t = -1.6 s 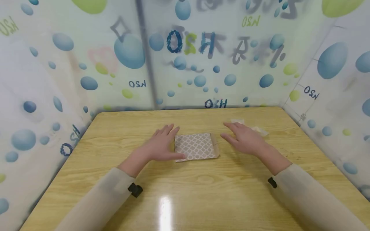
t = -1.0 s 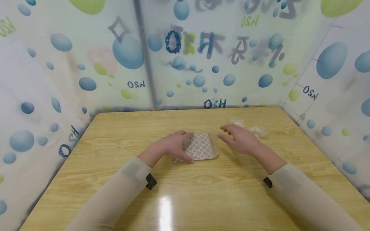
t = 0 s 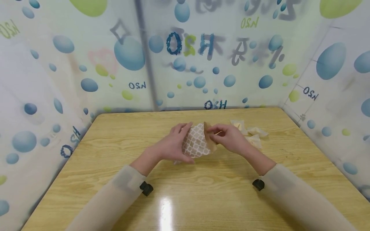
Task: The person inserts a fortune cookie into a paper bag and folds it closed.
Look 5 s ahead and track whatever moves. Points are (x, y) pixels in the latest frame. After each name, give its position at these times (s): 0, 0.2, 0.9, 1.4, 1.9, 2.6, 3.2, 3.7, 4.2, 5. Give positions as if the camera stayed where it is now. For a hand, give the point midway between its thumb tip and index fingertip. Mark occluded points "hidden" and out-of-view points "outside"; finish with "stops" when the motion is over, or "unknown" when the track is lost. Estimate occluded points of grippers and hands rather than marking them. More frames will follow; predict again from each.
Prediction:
wrapped fortune cookie: (254, 141) (254, 141) (254, 141) (245, 141) (248, 141) (247, 149) (236, 146) (225, 138) (211, 134) (204, 137)
right hand: (205, 134) (204, 134) (208, 134) (239, 132) (248, 141) (242, 150) (233, 145) (221, 136) (212, 131) (205, 133)

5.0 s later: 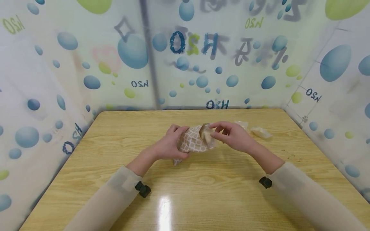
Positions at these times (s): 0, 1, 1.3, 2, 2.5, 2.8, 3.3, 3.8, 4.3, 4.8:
wrapped fortune cookie: (261, 132) (261, 132) (261, 132) (261, 132) (261, 132) (261, 132) (261, 134) (249, 130) (231, 131) (214, 133)
right hand: (207, 133) (206, 135) (205, 135) (210, 137) (250, 125) (256, 128) (258, 135) (249, 126) (231, 131) (216, 131)

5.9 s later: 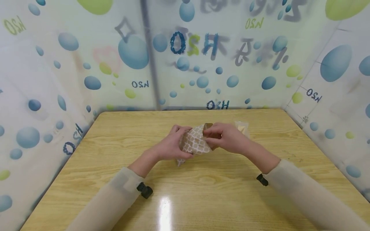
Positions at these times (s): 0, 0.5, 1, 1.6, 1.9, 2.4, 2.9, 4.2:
wrapped fortune cookie: (242, 128) (242, 128) (242, 128) (242, 128) (242, 128) (240, 129) (241, 134) (212, 136)
right hand: (202, 138) (205, 134) (203, 137) (219, 133) (236, 126) (235, 129) (237, 133) (212, 131)

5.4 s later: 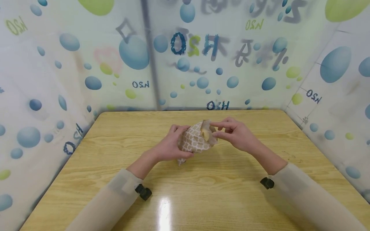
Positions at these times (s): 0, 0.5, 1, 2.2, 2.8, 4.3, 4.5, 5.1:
left hand: (189, 141) (189, 141) (189, 140) (187, 138) (192, 129) stops
right hand: (209, 129) (204, 131) (203, 133) (206, 121) (202, 132) (208, 131) stops

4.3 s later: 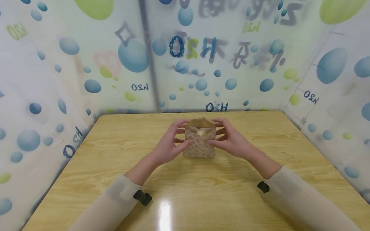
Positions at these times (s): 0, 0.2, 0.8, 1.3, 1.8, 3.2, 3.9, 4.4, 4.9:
patterned brown paper bag: (200, 141) (200, 142) (200, 141) (199, 143) (199, 144) (200, 148) (200, 148) (200, 150) (199, 155)

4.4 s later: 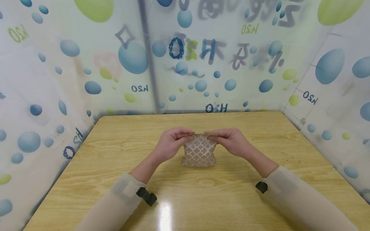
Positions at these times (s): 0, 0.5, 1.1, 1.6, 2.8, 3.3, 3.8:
patterned brown paper bag: (199, 151) (199, 156) (201, 156) (201, 161) (200, 156) stops

